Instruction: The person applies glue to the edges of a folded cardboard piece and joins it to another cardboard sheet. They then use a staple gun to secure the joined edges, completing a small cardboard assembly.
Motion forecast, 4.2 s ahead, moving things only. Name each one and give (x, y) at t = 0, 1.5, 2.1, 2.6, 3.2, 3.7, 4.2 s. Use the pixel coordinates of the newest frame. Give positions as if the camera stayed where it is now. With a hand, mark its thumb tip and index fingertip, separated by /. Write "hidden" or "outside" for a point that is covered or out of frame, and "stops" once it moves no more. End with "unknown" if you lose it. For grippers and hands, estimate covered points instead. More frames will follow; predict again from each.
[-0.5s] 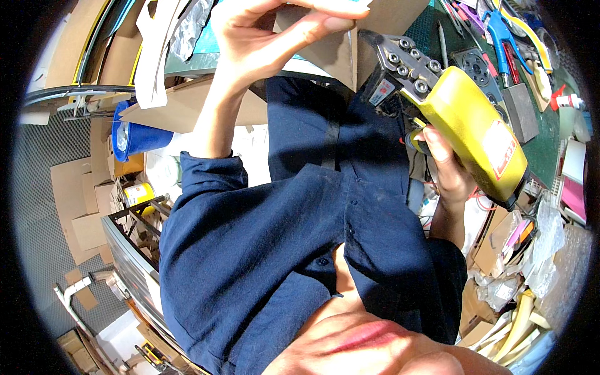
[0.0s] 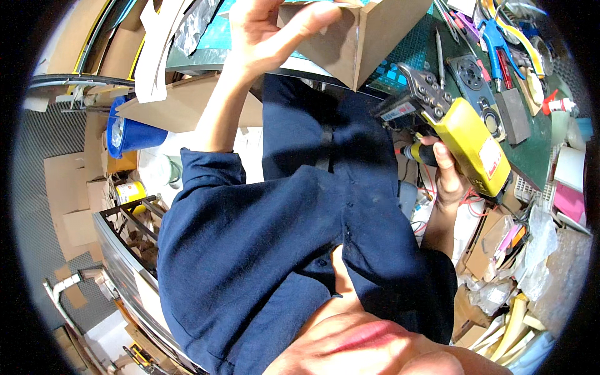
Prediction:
yellow electric staple gun: (455, 131) (419, 134) (408, 133) (406, 134) (406, 134) (406, 133) (416, 134)
folded brown cardboard assembly: (356, 37) (356, 54) (355, 61) (353, 62) (352, 63) (352, 63) (353, 54)
left hand: (325, 20)/outside (348, 89)/(357, 87) (347, 92)/(354, 88) (346, 92)/(354, 89) (346, 92)/(354, 90) (345, 91)/(354, 90) (344, 101)/(336, 85)
right hand: (429, 147)/(435, 126) (398, 143)/(403, 132) (386, 138)/(393, 130) (384, 138)/(395, 131) (384, 138)/(396, 131) (385, 136)/(396, 129) (394, 142)/(401, 133)

